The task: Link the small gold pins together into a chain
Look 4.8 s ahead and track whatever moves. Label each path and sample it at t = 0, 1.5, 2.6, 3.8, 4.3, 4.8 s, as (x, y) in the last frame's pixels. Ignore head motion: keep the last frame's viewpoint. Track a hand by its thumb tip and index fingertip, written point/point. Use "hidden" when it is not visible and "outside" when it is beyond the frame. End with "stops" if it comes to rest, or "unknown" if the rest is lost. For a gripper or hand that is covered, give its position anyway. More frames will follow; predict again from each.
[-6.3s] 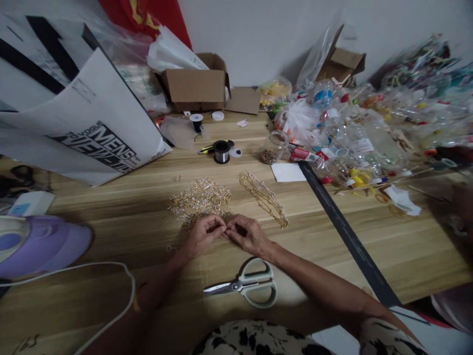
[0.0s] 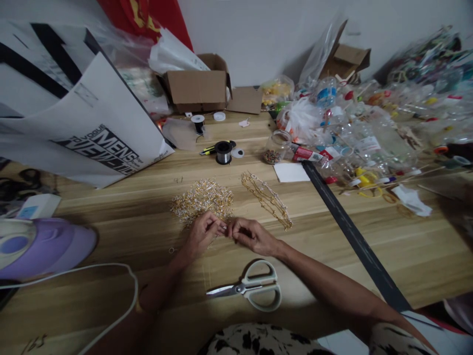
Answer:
left hand: (224, 222)/(221, 225) (228, 224)/(224, 229) (225, 222)/(222, 229) (229, 232)/(230, 232) (228, 231)/(230, 235) (231, 234)/(230, 239)
right hand: (233, 235)/(237, 241) (232, 232)/(230, 233) (232, 233)/(231, 239) (233, 229)/(233, 232) stops

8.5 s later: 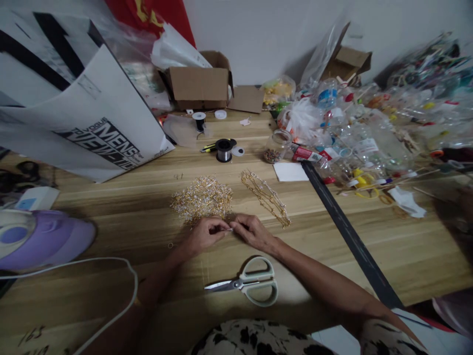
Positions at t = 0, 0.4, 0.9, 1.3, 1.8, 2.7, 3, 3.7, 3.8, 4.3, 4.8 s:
left hand: (227, 232)/(229, 233) (228, 232)/(229, 233) (229, 230)/(227, 232) (229, 227)/(224, 228) (230, 227)/(225, 226) (231, 228)/(228, 229) (232, 232)/(228, 229) (231, 229)/(227, 230) (231, 227)/(227, 229) (232, 229)/(229, 228) (236, 239)/(229, 226)
right hand: (232, 225)/(236, 234) (231, 223)/(236, 234) (231, 223)/(236, 234) (231, 224)/(232, 234) (230, 233)/(228, 225) (232, 231)/(231, 232) stops

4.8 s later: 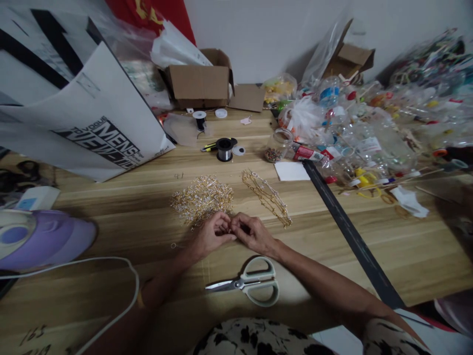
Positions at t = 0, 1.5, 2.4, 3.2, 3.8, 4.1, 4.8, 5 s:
left hand: (237, 238)/(230, 225) (231, 232)/(232, 231) (229, 231)/(229, 233) (228, 230)/(231, 230) (230, 225)/(228, 233) stops

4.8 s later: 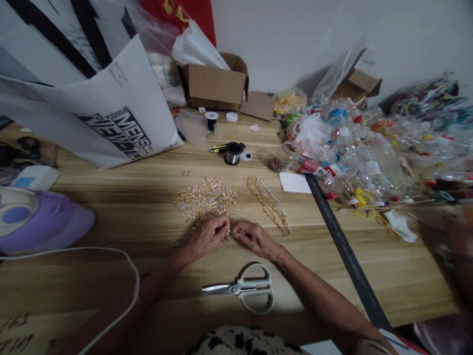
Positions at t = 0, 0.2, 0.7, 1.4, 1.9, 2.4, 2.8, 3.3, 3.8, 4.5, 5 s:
left hand: (231, 227)/(227, 235) (231, 227)/(227, 235) (233, 227)/(229, 233) (232, 234)/(231, 237) (232, 227)/(227, 241) (233, 228)/(226, 243) (232, 236)/(228, 243) stops
right hand: (236, 235)/(235, 241) (235, 237)/(232, 242) (234, 234)/(235, 237) (238, 233)/(238, 234) (231, 237)/(235, 233) (232, 233)/(231, 233) (234, 234)/(231, 232) (235, 233)/(232, 235) (234, 234)/(232, 234) (232, 237)/(230, 234) (236, 232)/(235, 235)

